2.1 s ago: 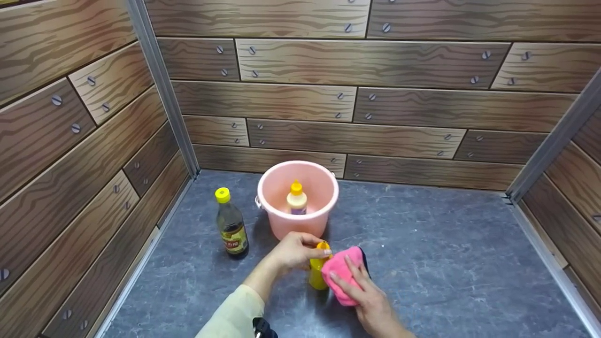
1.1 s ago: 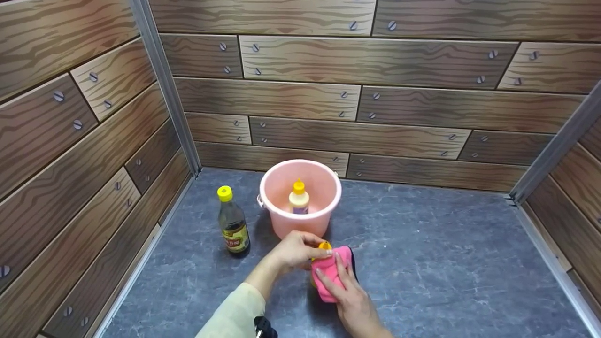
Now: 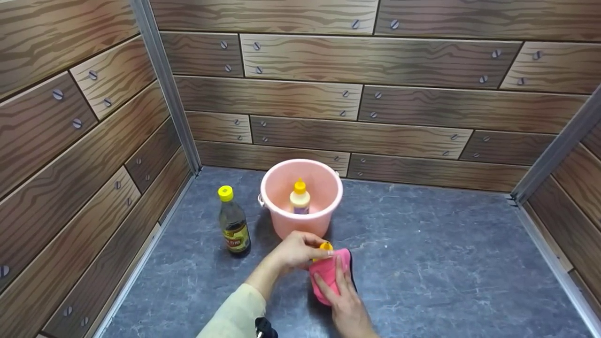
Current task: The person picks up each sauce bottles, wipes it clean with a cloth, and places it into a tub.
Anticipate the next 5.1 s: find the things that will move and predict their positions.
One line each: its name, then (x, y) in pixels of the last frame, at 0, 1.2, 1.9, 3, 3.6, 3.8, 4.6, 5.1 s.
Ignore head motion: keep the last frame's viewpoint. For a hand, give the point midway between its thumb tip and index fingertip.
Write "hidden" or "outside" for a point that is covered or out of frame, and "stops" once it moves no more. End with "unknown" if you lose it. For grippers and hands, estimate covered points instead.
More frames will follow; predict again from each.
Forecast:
pink cloth with black edge: (332, 276) (334, 282) (339, 290) (343, 294) (346, 294) (348, 294) (378, 289) (381, 282)
right hand: (333, 286) (333, 291) (332, 297) (330, 306) (332, 309) (333, 311) (375, 295) (379, 288)

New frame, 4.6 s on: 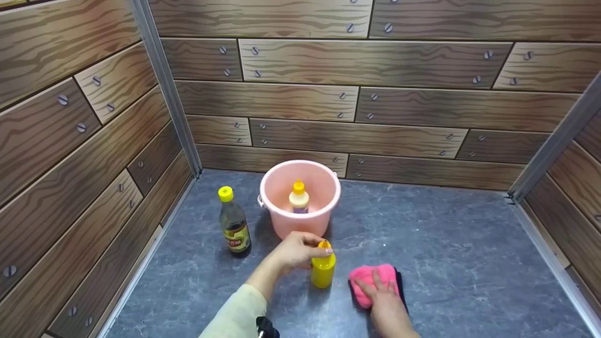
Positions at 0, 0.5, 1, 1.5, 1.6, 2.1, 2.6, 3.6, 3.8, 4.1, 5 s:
pink cloth with black edge: (377, 286) (379, 280) (375, 281) (370, 280) (369, 279) (361, 277) (346, 273) (338, 269) stops
right hand: (374, 293) (378, 286) (376, 288) (373, 288) (372, 288) (365, 288) (349, 284) (345, 282) (343, 281) stops

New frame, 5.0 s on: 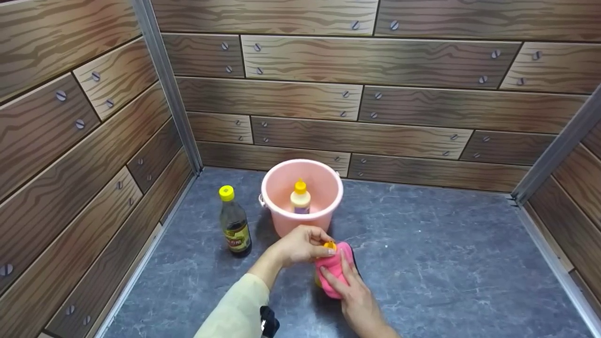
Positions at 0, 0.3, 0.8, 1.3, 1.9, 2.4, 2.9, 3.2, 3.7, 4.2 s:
pink cloth with black edge: (336, 269) (336, 270) (336, 272) (336, 273) (337, 275) (337, 276) (338, 279) (339, 280) (344, 288) (347, 290)
right hand: (341, 282) (340, 283) (340, 285) (341, 286) (341, 288) (341, 290) (341, 291) (341, 293) (339, 298) (341, 303)

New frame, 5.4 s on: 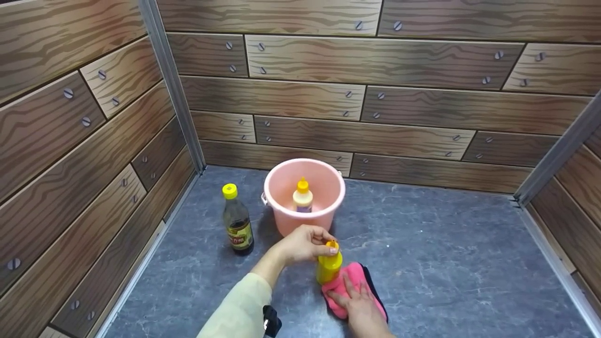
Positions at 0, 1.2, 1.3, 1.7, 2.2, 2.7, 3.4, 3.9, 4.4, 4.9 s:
pink cloth with black edge: (354, 291) (385, 287) (390, 287) (393, 285) (394, 286) (393, 286) (395, 281) (387, 270) (370, 263) (354, 265)
right hand: (341, 304) (382, 298) (386, 295) (389, 293) (390, 292) (390, 294) (392, 285) (391, 281) (376, 277) (362, 280)

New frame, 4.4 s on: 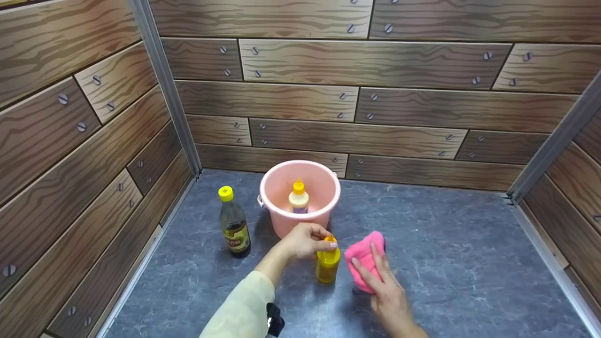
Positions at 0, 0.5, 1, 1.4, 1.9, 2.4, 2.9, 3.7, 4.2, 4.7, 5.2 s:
pink cloth with black edge: (366, 262) (350, 264) (343, 265) (339, 262) (336, 262) (337, 264) (337, 267) (337, 272) (338, 274) (342, 279) (348, 284)
right hand: (372, 276) (359, 279) (351, 278) (346, 276) (342, 275) (341, 276) (341, 279) (341, 285) (340, 286) (342, 290) (341, 295)

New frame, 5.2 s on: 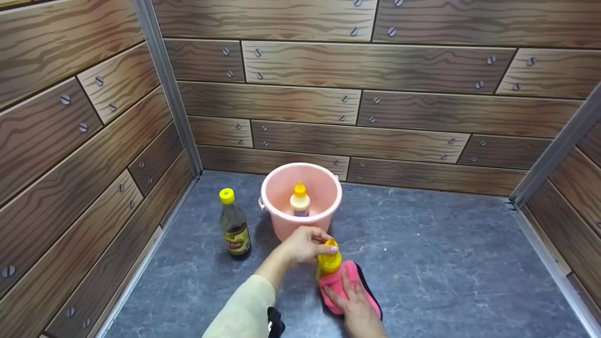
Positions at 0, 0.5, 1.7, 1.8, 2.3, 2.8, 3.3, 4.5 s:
pink cloth with black edge: (348, 288) (353, 290) (378, 286) (382, 287) (391, 286) (392, 286) (392, 287) (374, 273)
right hand: (341, 300) (345, 301) (377, 296) (381, 296) (388, 291) (389, 293) (390, 294) (380, 285)

